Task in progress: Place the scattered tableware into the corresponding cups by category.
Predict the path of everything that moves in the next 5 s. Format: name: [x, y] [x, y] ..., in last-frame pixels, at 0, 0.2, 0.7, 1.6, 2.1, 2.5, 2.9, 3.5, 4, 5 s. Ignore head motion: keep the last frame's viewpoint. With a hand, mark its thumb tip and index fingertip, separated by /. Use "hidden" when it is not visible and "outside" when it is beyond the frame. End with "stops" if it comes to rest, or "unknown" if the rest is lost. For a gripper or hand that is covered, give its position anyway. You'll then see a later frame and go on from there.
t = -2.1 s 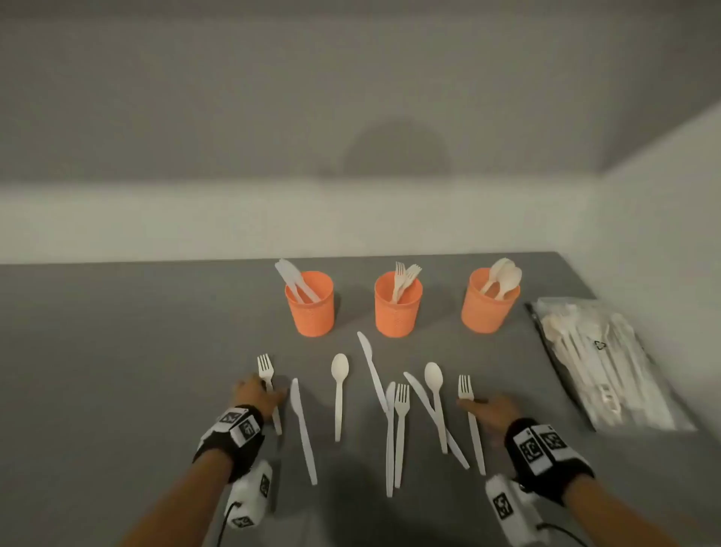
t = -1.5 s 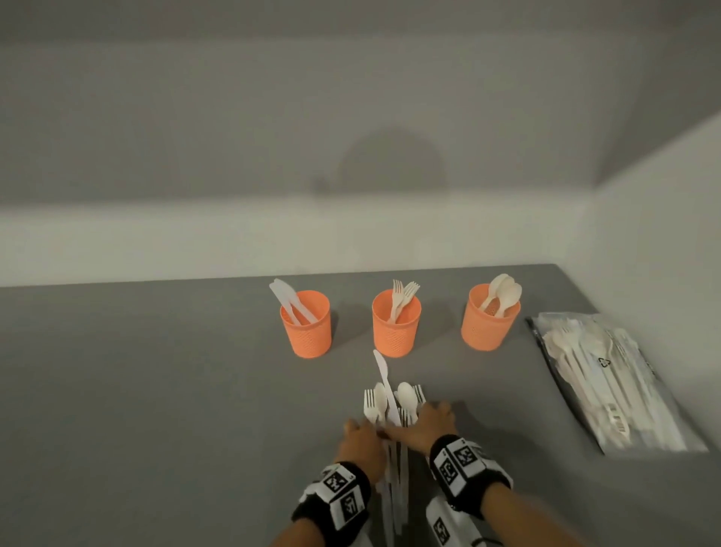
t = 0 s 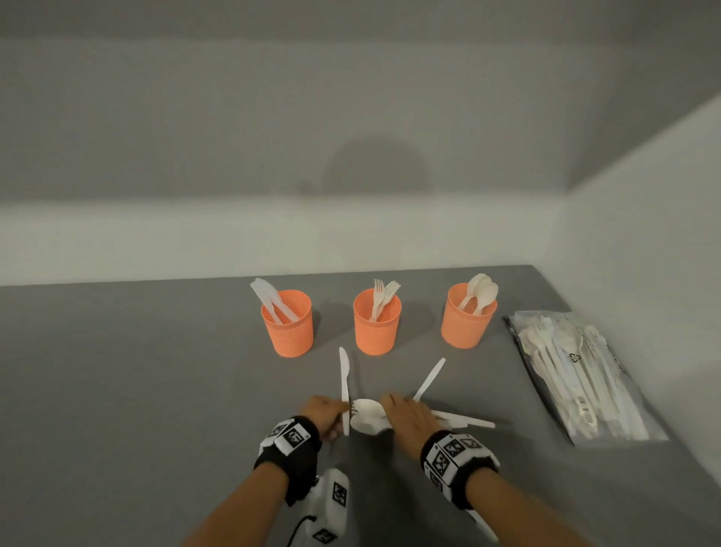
bunch of white plastic cutlery: [403, 418] [414, 395] [441, 387] [448, 345] [431, 323] [396, 295] [377, 298] [392, 315] [360, 319] [342, 342]
white plastic knife: [345, 389] [335, 408] [352, 449] [434, 340] hidden hidden hidden hidden hidden hidden
left hand: [347, 404]/[344, 418] [335, 428]/[327, 433] [348, 474]/[345, 472] [435, 364]/[432, 360] [384, 367]/[422, 391] [356, 314]/[386, 334] [360, 305]/[383, 310] [334, 340]/[345, 347] [349, 303]/[343, 317] [285, 290]/[306, 301]
right hand: [400, 418]/[386, 401] [414, 400]/[399, 369] [419, 396]/[420, 389] [420, 331]/[425, 347] [416, 290]/[418, 310] [376, 279]/[393, 266] [346, 301]/[357, 296] [370, 310]/[371, 310] [331, 322]/[333, 324] [318, 332]/[307, 339]

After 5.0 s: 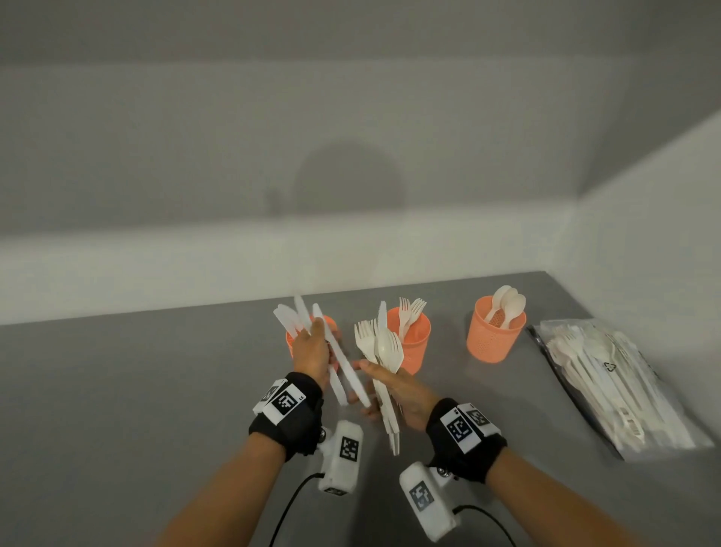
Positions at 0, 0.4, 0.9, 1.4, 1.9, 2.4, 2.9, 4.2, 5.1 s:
bunch of white plastic cutlery: [384, 370] [382, 367] [384, 369] [385, 376] [400, 354] [402, 337] [387, 356] [386, 350] [458, 362]
small bunch of white plastic knives: [330, 352] [323, 346] [326, 332] [282, 279] [310, 322] [300, 328] stops
left hand: [317, 317]/[338, 327] [344, 314]/[344, 317] [335, 304]/[334, 315] [268, 248]/[277, 252] [313, 291]/[314, 305] [369, 337]/[373, 346] [398, 377]/[409, 388] [373, 323]/[368, 336] [350, 298]/[353, 296]
right hand: [359, 361]/[348, 369] [363, 364]/[355, 361] [362, 349]/[358, 356] [363, 364]/[356, 369] [380, 332]/[386, 353] [391, 311]/[390, 331] [368, 344]/[359, 370] [376, 362]/[373, 359] [448, 355]/[441, 374]

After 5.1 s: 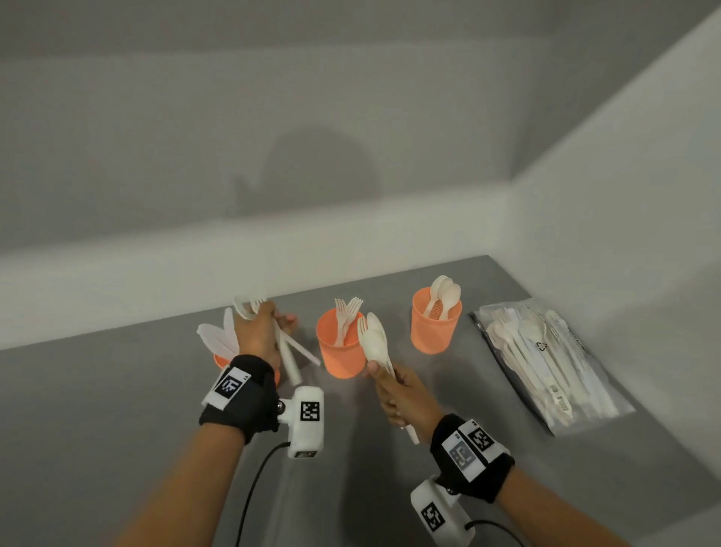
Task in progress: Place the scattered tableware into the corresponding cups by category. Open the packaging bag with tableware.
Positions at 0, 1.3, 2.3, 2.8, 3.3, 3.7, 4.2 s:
bunch of white plastic cutlery: [382, 364] [421, 345] [396, 358] [436, 269] [427, 303] [439, 295] [439, 296]
small bunch of white plastic forks: [270, 335] [395, 324] [369, 321] [314, 280] [336, 313] [341, 316] [341, 318]
left hand: [271, 307]/[273, 305] [428, 323]/[422, 339] [387, 321]/[384, 312] [311, 245]/[324, 266] [340, 292]/[339, 294] [340, 295]/[349, 290] unknown
right hand: [371, 358]/[366, 378] [429, 332]/[420, 353] [400, 341]/[385, 342] [443, 261]/[433, 252] [434, 291]/[427, 267] [454, 298]/[439, 279] unknown

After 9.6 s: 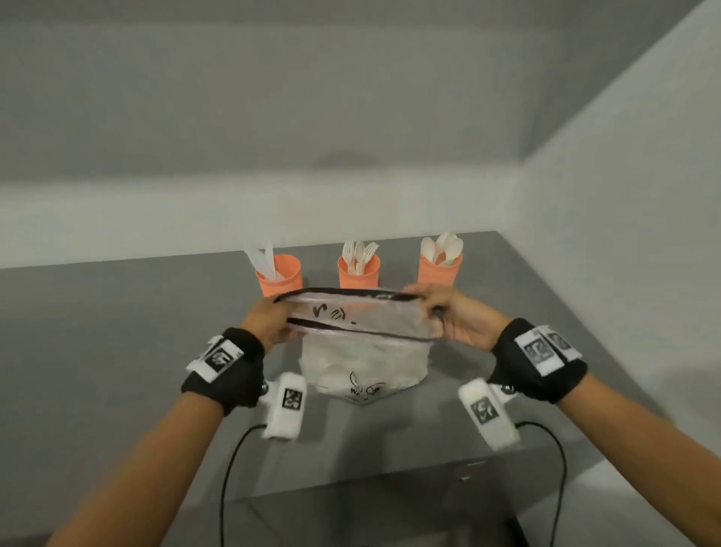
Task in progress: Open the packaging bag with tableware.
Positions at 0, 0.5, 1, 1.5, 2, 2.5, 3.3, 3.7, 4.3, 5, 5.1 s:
clear plastic zip bag of cutlery: [363, 345] [370, 357] [372, 361] [370, 358] [373, 369] [370, 381] [373, 374] [370, 360] [370, 369] [260, 349] [242, 354]
left hand: [298, 309]/[306, 304] [341, 362]/[315, 369] [327, 319]/[327, 328] [310, 326]/[328, 337] [352, 363]/[345, 373] [323, 345]/[323, 359] [332, 362]/[297, 390] [309, 365]/[318, 365] [296, 334]/[302, 342] [232, 299]/[218, 307] [210, 306]/[197, 301]
right hand: [411, 307]/[405, 297] [422, 299]/[415, 302] [395, 359]/[411, 370] [405, 322]/[417, 332] [417, 327]/[401, 335] [409, 346]/[416, 362] [417, 354]/[434, 383] [433, 355]/[425, 353] [430, 345]/[422, 348] [298, 314]/[292, 345] [276, 333]/[279, 357]

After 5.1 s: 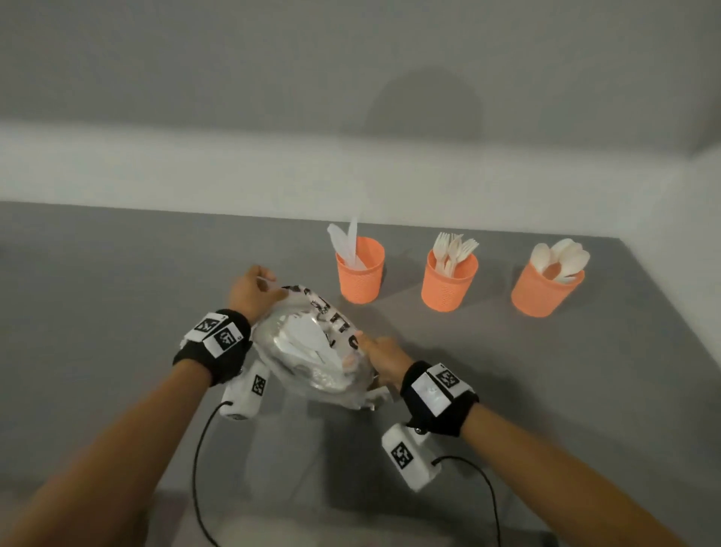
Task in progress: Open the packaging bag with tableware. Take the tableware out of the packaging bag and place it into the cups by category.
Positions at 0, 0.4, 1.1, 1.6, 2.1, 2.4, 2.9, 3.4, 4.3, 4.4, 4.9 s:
clear plastic zip bag of cutlery: [315, 347] [309, 343] [305, 349] [279, 352] [265, 353] [268, 346] [272, 359] [276, 351] stops
large handful of white plastic cutlery: hidden hidden hidden [271, 357] [255, 357] [255, 349] [250, 332] [360, 263] [484, 293] [492, 291] [497, 296]
left hand: [288, 289]/[277, 283] [259, 345]/[273, 324] [259, 371]/[264, 345] [243, 379]/[236, 352] [220, 374]/[213, 348] [214, 361]/[215, 342] [221, 366]/[219, 346] [271, 294]/[283, 292] [458, 314]/[480, 331] [477, 316]/[490, 320] [509, 336]/[507, 341]
right hand: [354, 332]/[352, 356] [299, 356]/[290, 346] [325, 376]/[310, 327] [314, 376]/[294, 351] [287, 368]/[273, 345] [279, 367]/[283, 353] [263, 359]/[256, 332] [339, 267]/[340, 266] [450, 298]/[448, 304] [455, 298]/[456, 305] [462, 296]/[448, 305]

